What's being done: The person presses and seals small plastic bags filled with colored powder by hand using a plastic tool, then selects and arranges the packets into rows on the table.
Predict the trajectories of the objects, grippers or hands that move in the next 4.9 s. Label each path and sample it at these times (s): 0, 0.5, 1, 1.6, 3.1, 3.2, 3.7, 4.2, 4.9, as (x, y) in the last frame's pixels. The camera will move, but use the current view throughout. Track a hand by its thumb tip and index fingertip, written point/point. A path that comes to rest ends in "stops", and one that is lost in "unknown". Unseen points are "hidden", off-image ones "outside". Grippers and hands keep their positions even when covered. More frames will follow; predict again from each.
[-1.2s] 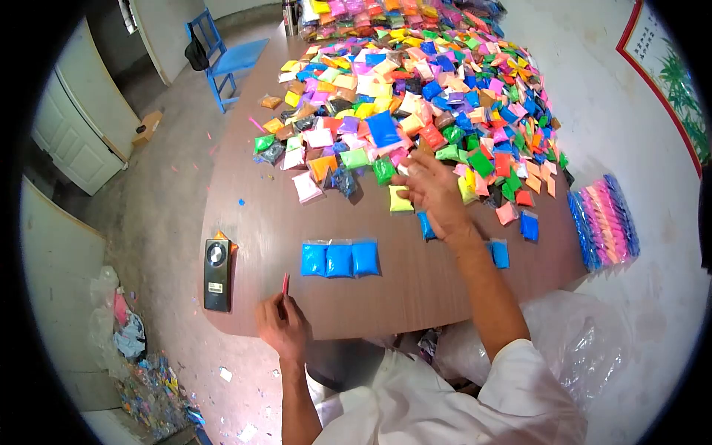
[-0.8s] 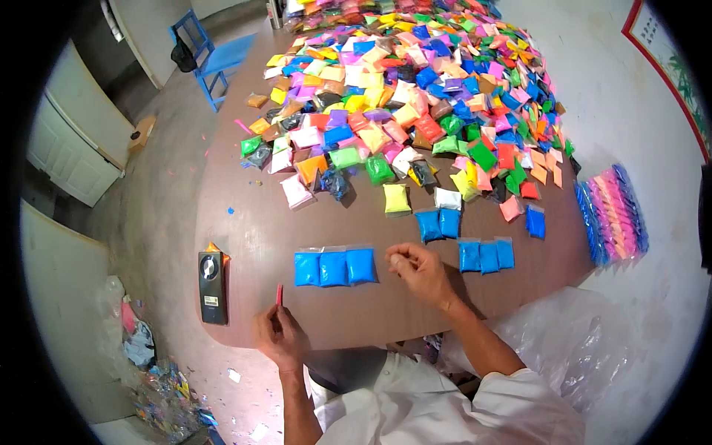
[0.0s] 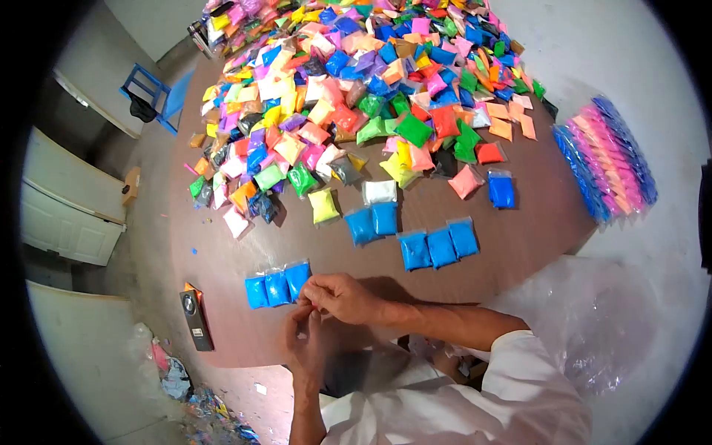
pink plastic tool: hidden hidden hidden hidden (325, 293) (332, 315) (352, 347) (365, 343) (376, 343)
blue powder packet: hidden hidden hidden hidden (293, 316) (301, 319) (327, 355) (337, 357) (348, 371)
left hand: (309, 311)/(307, 309) (374, 185)/(372, 171) (412, 124)/(402, 87) (326, 174)/(310, 141) (280, 322)/(281, 307) (291, 327)/(292, 312) (316, 356)/(314, 344) (328, 364)/(330, 354) (339, 363)/(345, 358)
right hand: (306, 293)/(302, 303) (321, 319)/(318, 311) (322, 309)/(320, 301) (313, 313)/(308, 309) (313, 302)/(309, 298) (320, 325)/(317, 316) (340, 360)/(343, 357) (345, 352)/(343, 342) (351, 366)/(352, 359)

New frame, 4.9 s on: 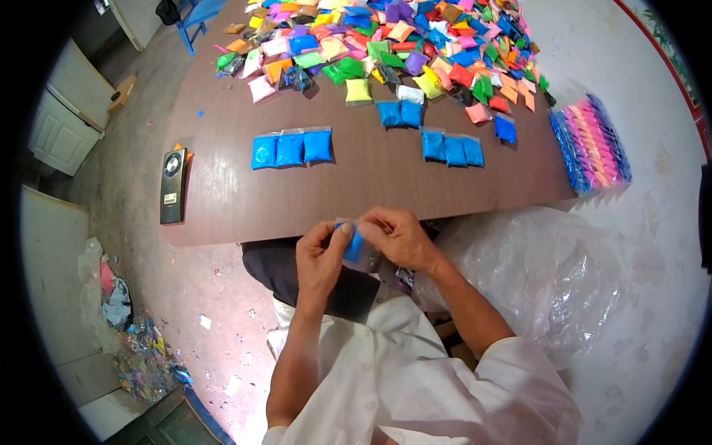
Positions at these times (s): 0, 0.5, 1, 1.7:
blue powder packet: (353, 243) (368, 224) (364, 222) (401, 154)
left hand: (348, 226)/(351, 229) (357, 233)/(359, 227) (356, 224)/(360, 224) (398, 145)/(392, 149)
right hand: (361, 232)/(359, 231) (376, 215)/(372, 214) (373, 223)/(367, 212) (492, 166)/(493, 162)

